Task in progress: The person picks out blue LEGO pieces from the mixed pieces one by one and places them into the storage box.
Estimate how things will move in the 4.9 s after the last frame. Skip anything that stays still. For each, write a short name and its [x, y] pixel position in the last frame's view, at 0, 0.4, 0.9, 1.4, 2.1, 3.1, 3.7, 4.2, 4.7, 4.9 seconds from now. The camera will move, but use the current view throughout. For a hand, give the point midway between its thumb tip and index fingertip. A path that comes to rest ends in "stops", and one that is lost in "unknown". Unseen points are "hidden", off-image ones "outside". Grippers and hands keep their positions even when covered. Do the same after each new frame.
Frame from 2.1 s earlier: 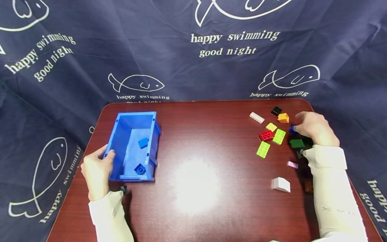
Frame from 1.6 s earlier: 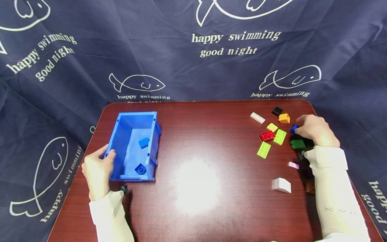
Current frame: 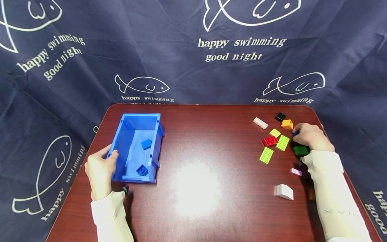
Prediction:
dark blue LEGO brick: [296, 134] [296, 134] [295, 135] [296, 134] [297, 133] [282, 125] [265, 121] [251, 118] [230, 117] [222, 118]
right hand: [300, 136] [300, 137] [300, 136] [301, 135] [300, 133] [283, 126] [266, 123] [251, 119] [230, 118] [222, 119]

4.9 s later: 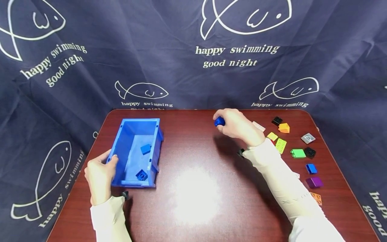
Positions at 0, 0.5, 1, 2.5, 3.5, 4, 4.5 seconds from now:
dark blue LEGO brick: [220, 122] [200, 126] [177, 132] [136, 147] hidden hidden [148, 160]
right hand: [220, 123] [200, 127] [177, 134] [137, 148] [137, 145] [135, 145] [142, 138]

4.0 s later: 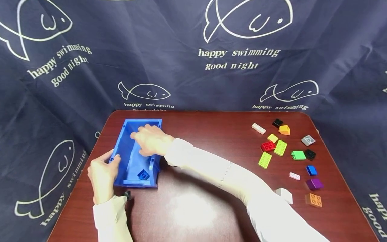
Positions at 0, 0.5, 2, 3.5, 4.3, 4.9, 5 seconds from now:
right hand: [137, 145] [145, 138] [216, 123] [310, 146] [315, 166] [311, 169] [312, 169]

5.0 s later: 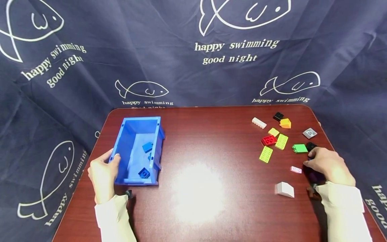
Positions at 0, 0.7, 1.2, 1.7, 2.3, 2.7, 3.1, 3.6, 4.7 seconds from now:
blue LEGO brick: [311, 161] [308, 159] [306, 146] [284, 129] [250, 109] [225, 103] [192, 108] [159, 116] hidden
right hand: [314, 163] [315, 161] [308, 149] [286, 129] [253, 110] [227, 104] [196, 109] [158, 117] [133, 149]

